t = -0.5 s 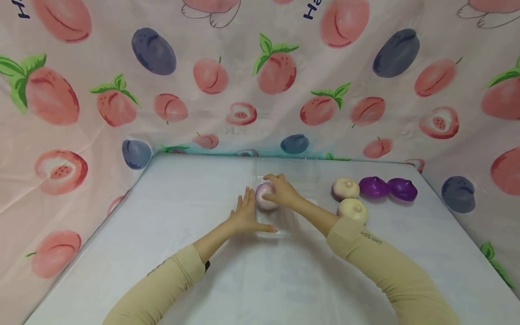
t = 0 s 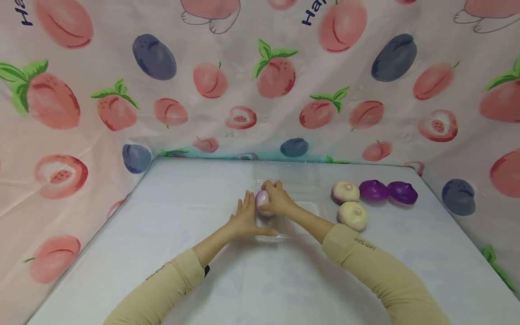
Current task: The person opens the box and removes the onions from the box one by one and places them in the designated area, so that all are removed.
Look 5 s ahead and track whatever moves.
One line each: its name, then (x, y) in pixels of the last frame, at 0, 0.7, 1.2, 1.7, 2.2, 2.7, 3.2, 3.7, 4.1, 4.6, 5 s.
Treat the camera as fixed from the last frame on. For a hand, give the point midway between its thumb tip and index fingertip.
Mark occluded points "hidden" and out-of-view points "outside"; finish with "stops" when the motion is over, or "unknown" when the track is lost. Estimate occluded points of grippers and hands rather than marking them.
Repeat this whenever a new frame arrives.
light purple onion: (267, 202) (268, 202) (272, 201) (280, 196) (288, 195) (292, 189) (303, 191) (309, 193) (318, 196) (322, 196) (334, 199)
right hand: (262, 198) (263, 197) (269, 196) (278, 192) (286, 189) (292, 186) (305, 188) (311, 193) (319, 197) (326, 197) (334, 198)

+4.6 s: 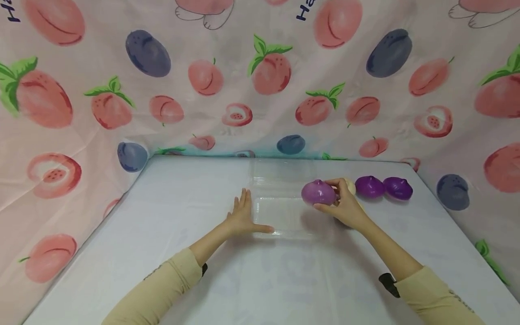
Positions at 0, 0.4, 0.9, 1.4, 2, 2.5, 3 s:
light purple onion: (318, 193) (330, 196) (347, 198) (365, 199) (380, 203) (383, 207) hidden
right hand: (322, 194) (330, 195) (346, 197) (365, 199) (381, 201) (383, 207) unknown

